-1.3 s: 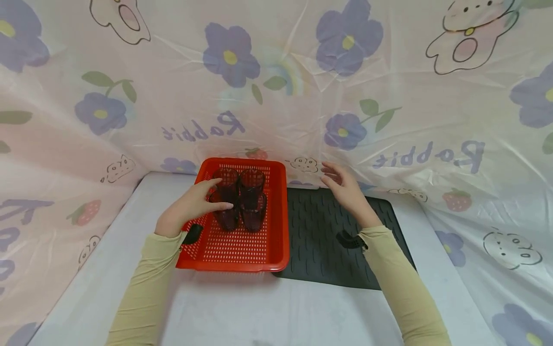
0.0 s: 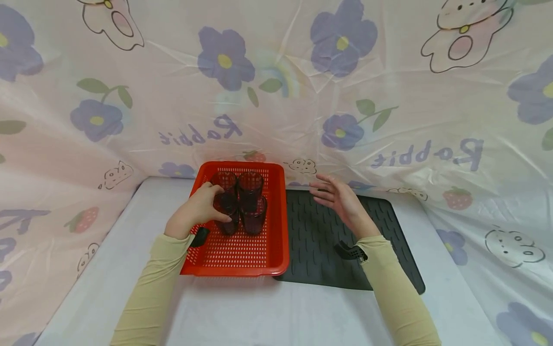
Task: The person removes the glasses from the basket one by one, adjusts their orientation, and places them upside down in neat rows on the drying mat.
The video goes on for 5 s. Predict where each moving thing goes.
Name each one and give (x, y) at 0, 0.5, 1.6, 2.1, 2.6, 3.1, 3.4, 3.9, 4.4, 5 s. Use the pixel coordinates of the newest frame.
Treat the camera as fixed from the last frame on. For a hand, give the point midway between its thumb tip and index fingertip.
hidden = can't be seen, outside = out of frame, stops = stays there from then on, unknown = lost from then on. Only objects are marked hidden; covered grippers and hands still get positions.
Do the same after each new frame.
dark translucent drinking glass: (226, 216) (225, 215) (217, 202) (214, 196) (215, 189) (245, 188) (257, 187) (280, 192) (287, 194) (293, 194)
left hand: (229, 206) (226, 206) (217, 192) (211, 186) (207, 182) (231, 180) (243, 180) (265, 184) (273, 185) (276, 185)
right hand: (325, 175) (318, 177) (321, 181) (321, 184) (318, 185) (313, 184) (310, 184) (311, 185) (312, 187) (315, 189)

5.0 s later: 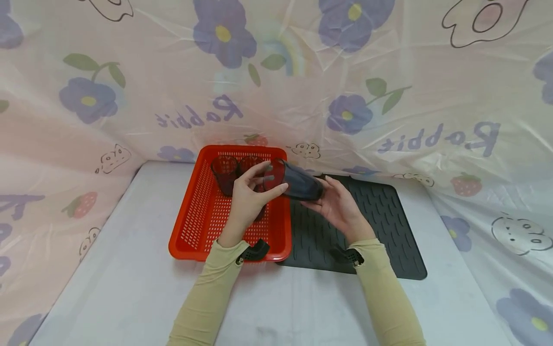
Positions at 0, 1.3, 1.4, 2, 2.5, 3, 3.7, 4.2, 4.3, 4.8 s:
dark translucent drinking glass: (296, 182) (306, 179) (306, 179) (309, 180) (313, 180) (322, 180) (347, 191) (367, 203) (373, 205) (386, 207)
left hand: (279, 173) (284, 176) (285, 176) (283, 177) (276, 174) (266, 170) (242, 165) (231, 166) stops
right hand: (319, 176) (329, 175) (330, 175) (334, 171) (338, 171) (349, 172) (372, 185) (395, 199) (399, 200) (413, 201)

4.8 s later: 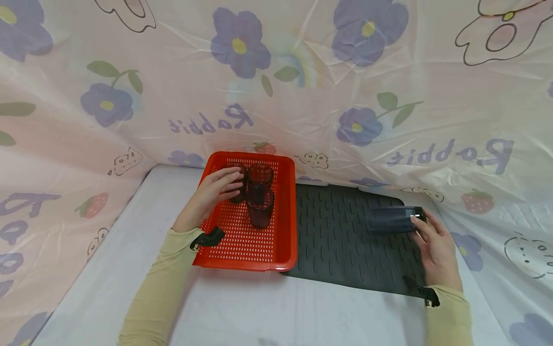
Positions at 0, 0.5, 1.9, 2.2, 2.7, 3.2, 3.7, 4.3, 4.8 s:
dark translucent drinking glass: (395, 220) (405, 223) stops
left hand: (240, 171) (243, 174) (257, 186) (260, 191) (261, 197) (262, 198) (261, 200) (257, 199) (254, 196)

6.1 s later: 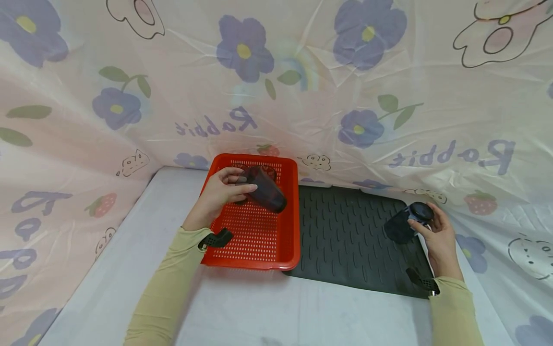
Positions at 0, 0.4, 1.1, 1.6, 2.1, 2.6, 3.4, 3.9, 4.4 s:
dark translucent drinking glass: (264, 191) (268, 188) (272, 183) (275, 183) (286, 180) (296, 176) (309, 177) (319, 177) (327, 179)
left hand: (250, 178) (253, 174) (255, 174) (258, 176) (267, 174) (277, 170) (288, 169) (300, 169) (307, 170)
right hand: (424, 211) (425, 210) (424, 211) (424, 211) (426, 211) (429, 198) (401, 179) (374, 177) (360, 181)

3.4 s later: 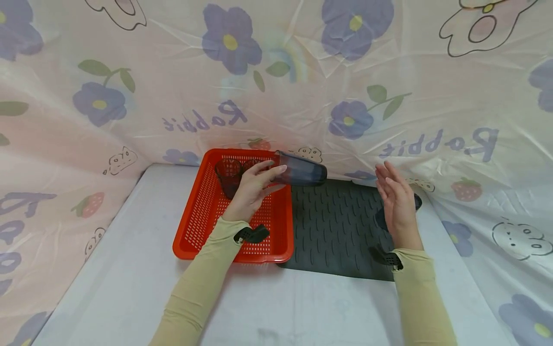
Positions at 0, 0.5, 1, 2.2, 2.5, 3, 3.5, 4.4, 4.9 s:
dark translucent drinking glass: (300, 170) (311, 170) (319, 171) (337, 173) (344, 176) (354, 182) (360, 186) (372, 194) (378, 197)
left hand: (279, 162) (291, 163) (298, 164) (285, 169) (271, 170) (247, 171) (228, 171) (212, 167) (208, 165)
right hand: (390, 169) (364, 169) (351, 173) (360, 170) (368, 173) (378, 178) (383, 183) (397, 194) (404, 198)

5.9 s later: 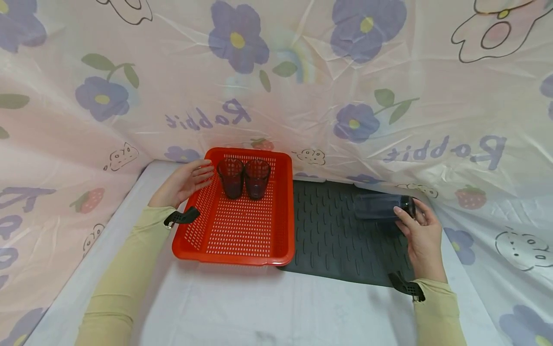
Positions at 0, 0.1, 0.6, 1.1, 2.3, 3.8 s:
dark translucent drinking glass: (385, 207) (385, 207) (384, 210) (381, 211) (373, 210) (369, 211)
left hand: (209, 161) (210, 160) (216, 158) (225, 156) (233, 167) (233, 168)
right hand: (408, 205) (407, 205) (401, 205) (400, 203) (386, 202) (381, 201)

